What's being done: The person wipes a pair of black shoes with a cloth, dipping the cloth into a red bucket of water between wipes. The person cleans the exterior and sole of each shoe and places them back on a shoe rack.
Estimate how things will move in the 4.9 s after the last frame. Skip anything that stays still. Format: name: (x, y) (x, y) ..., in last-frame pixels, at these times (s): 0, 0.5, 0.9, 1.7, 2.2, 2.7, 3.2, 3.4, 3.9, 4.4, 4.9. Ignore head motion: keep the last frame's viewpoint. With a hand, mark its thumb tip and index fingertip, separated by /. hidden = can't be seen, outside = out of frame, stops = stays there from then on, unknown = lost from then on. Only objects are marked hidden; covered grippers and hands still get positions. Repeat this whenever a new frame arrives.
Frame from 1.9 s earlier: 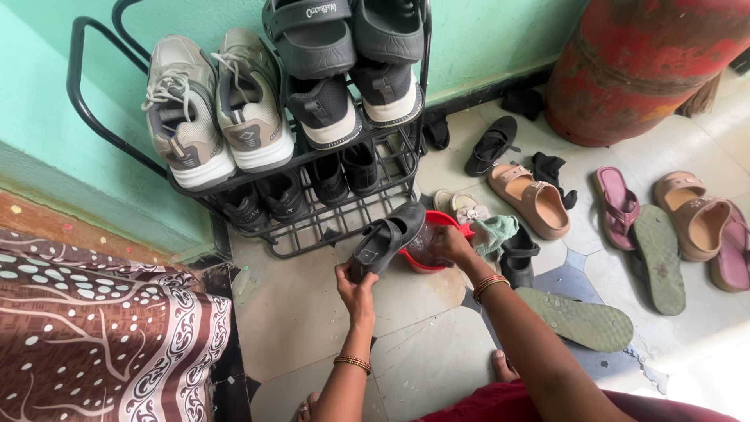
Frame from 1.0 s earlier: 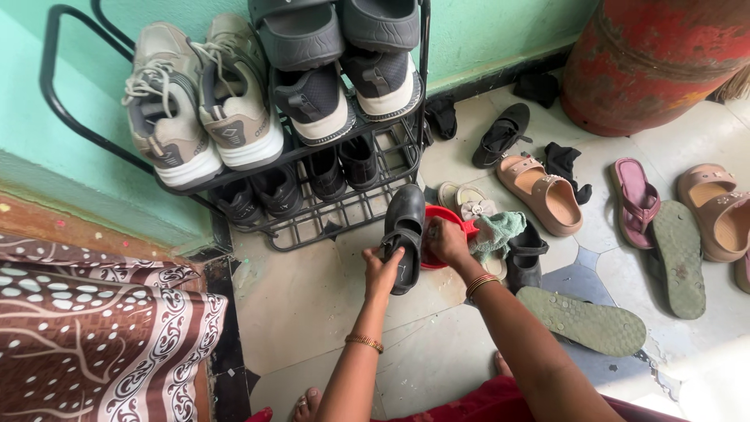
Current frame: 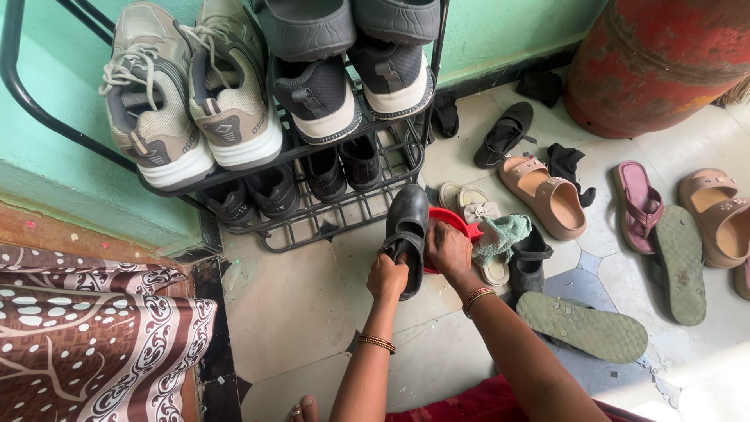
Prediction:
black strap shoe: (407, 237) (408, 235) (408, 235) (433, 229) (434, 224) (421, 247) (424, 246) (421, 240) (415, 237) (416, 234) (372, 189)
small pale pinkish wiping cloth: hidden hidden hidden hidden (401, 230) (424, 213) (446, 196) (434, 228) (437, 212) (448, 156) (353, 264)
left hand: (403, 255)/(389, 260) (404, 254)/(390, 256) (403, 254)/(390, 256) (411, 264)/(402, 250) (409, 259)/(401, 248) (405, 261)/(399, 242) (405, 259)/(398, 246) (408, 255)/(399, 249) (406, 250)/(392, 247) (402, 251)/(402, 244) (357, 216)/(371, 213)
right hand: (430, 229)/(437, 236) (430, 221)/(434, 237) (433, 221)/(435, 234) (419, 235)/(407, 215) (406, 238)/(401, 224) (425, 207)/(425, 206) (445, 200)/(446, 191) (431, 230)/(436, 222) (444, 221)/(451, 205) (458, 158)/(460, 147) (391, 288)/(374, 271)

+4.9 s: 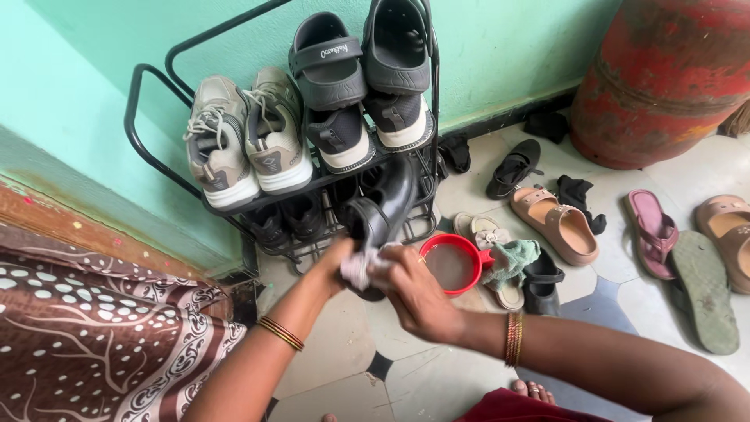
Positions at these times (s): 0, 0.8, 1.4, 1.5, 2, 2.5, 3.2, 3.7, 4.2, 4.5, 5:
black strap shoe: (382, 213) (400, 216) (407, 268) (412, 260) (429, 243) (413, 250) (404, 231) (396, 246) (398, 255) (392, 228) (407, 229)
small pale pinkish wiping cloth: (362, 268) (389, 265) (408, 234) (399, 239) (390, 265) (388, 245) (407, 239) (419, 234) (429, 203) (367, 296) (423, 280)
left hand: (369, 236)/(381, 234) (393, 239)/(406, 242) (388, 260)/(388, 253) (377, 249)/(380, 247) (383, 258)/(378, 257) (370, 265)/(367, 262) (366, 244)/(371, 231) (380, 237)/(373, 251) (394, 250)/(401, 258) (383, 241)/(395, 247) (379, 216)/(404, 235)
right hand: (393, 291)/(379, 274) (394, 298)/(393, 289) (403, 215)/(406, 211) (401, 229)/(404, 225) (386, 243)/(387, 235) (397, 276)/(386, 264) (393, 254)/(388, 247) (426, 223)/(427, 213) (438, 177)/(439, 170) (390, 317)/(366, 310) (441, 265)/(423, 242)

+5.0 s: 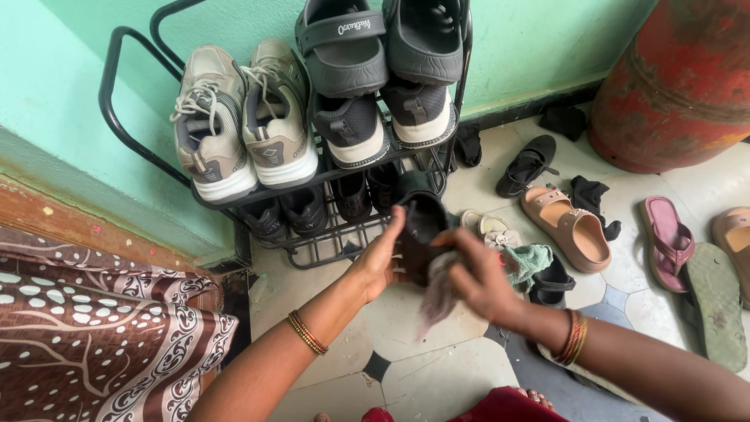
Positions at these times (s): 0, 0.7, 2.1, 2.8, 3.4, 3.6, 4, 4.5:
black strap shoe: (421, 229) (445, 237) (410, 223) (413, 227) (421, 237) (408, 274) (412, 256) (415, 246)
small pale pinkish wiping cloth: (439, 287) (526, 213) (521, 196) (476, 262) (456, 255) (446, 268) (446, 267) (459, 264)
left hand: (391, 214)/(416, 233) (401, 268)/(408, 241) (381, 251)/(372, 225) (382, 255)/(379, 224) (413, 256)/(387, 206) (425, 242)/(421, 225) (419, 242)/(416, 224) (419, 250)/(414, 232)
right hand: (460, 272)/(440, 246) (533, 165)/(523, 159) (528, 178)/(518, 178) (467, 235)/(475, 239) (447, 233)/(454, 240) (435, 238)/(437, 246) (424, 240)/(429, 248) (440, 242)/(445, 249)

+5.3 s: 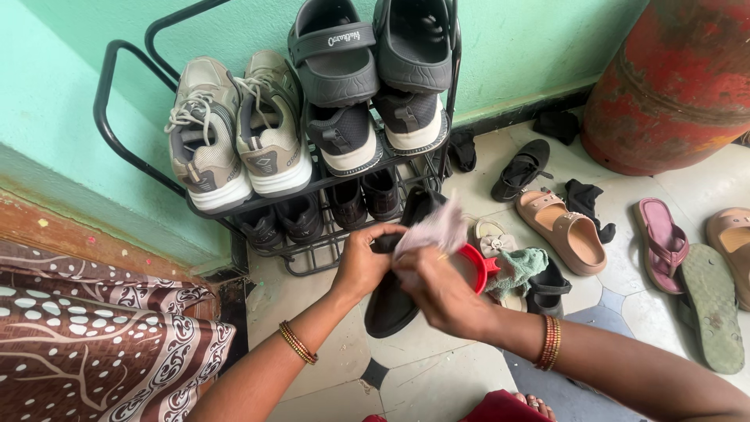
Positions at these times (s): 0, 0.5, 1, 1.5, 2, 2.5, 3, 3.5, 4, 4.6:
black strap shoe: (398, 267) (403, 263) (404, 270) (425, 273) (400, 246) (419, 270) (422, 272) (415, 265) (409, 260) (417, 239)
small pale pinkish wiping cloth: (432, 232) (423, 217) (449, 213) (489, 237) (473, 238) (433, 223) (427, 239) (420, 246) (450, 248) (446, 248)
left hand: (408, 254)/(408, 235) (397, 253)/(394, 233) (396, 259)/(398, 238) (403, 274)/(402, 234) (402, 254)/(383, 235) (425, 283)/(420, 254) (423, 285)/(419, 254) (415, 281)/(419, 263) (408, 277)/(413, 259) (409, 254)/(386, 221)
right hand: (411, 286)/(403, 267) (441, 234)/(435, 221) (461, 226)/(456, 217) (466, 257)/(476, 251) (456, 239)/(458, 220) (440, 242)/(427, 222) (432, 256)/(426, 243) (448, 266)/(423, 243) (434, 273)/(435, 237) (434, 254)/(446, 240)

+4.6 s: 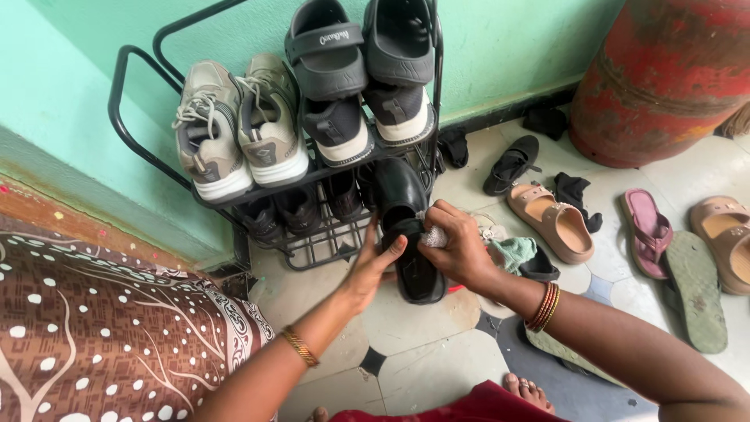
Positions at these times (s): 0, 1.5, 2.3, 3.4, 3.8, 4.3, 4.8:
black strap shoe: (408, 230) (386, 309) (363, 287) (331, 271) (334, 271) (351, 272) (387, 312)
small pale pinkish wiping cloth: (434, 236) (408, 207) (368, 279) (346, 291) (364, 271) (367, 260) (421, 229)
left hand: (399, 243)/(379, 215) (359, 280)/(392, 274) (329, 262)/(378, 267) (309, 276)/(344, 252) (325, 270)/(352, 252) (327, 272)/(351, 261) (362, 311)/(390, 295)
right hand: (423, 242)/(434, 228) (402, 219)/(406, 197) (385, 285)/(373, 271) (368, 302)/(346, 296) (382, 281)/(364, 272) (385, 273)/(369, 258) (408, 211)/(405, 194)

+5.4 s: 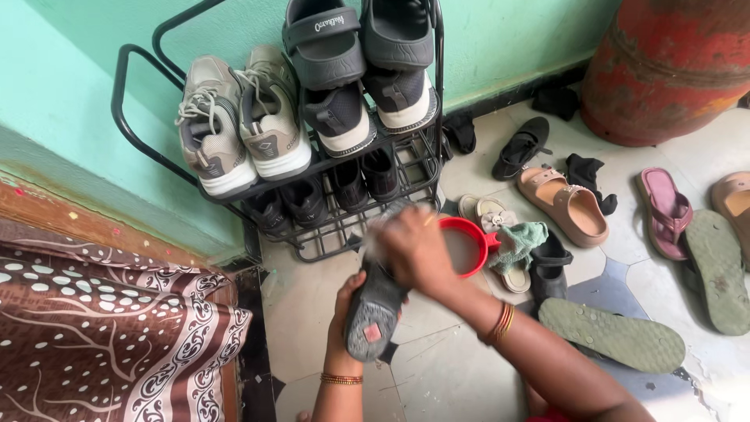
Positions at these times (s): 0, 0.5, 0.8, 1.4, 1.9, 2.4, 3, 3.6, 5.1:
black strap shoe: (377, 299) (366, 264) (339, 255) (354, 245) (366, 264) (336, 257) (381, 276) (353, 249) (381, 285)
small pale pinkish wiping cloth: (377, 238) (374, 259) (356, 328) (346, 307) (398, 200) (337, 279) (362, 273) (352, 269) (408, 213)
left hand: (362, 274)/(395, 276) (346, 253)/(374, 248) (314, 248)/(351, 244) (328, 242)/(367, 244) (348, 252)/(379, 246) (328, 254)/(348, 239) (360, 266)/(369, 245) (330, 250)/(338, 233) (363, 272)/(379, 248)
right hand: (393, 252)/(377, 231) (388, 268)/(377, 250) (382, 333)/(354, 331) (373, 314)/(346, 312) (410, 214)/(406, 189) (362, 294)/(347, 281) (375, 265)/(366, 252) (365, 284)/(361, 263) (408, 200)/(411, 198)

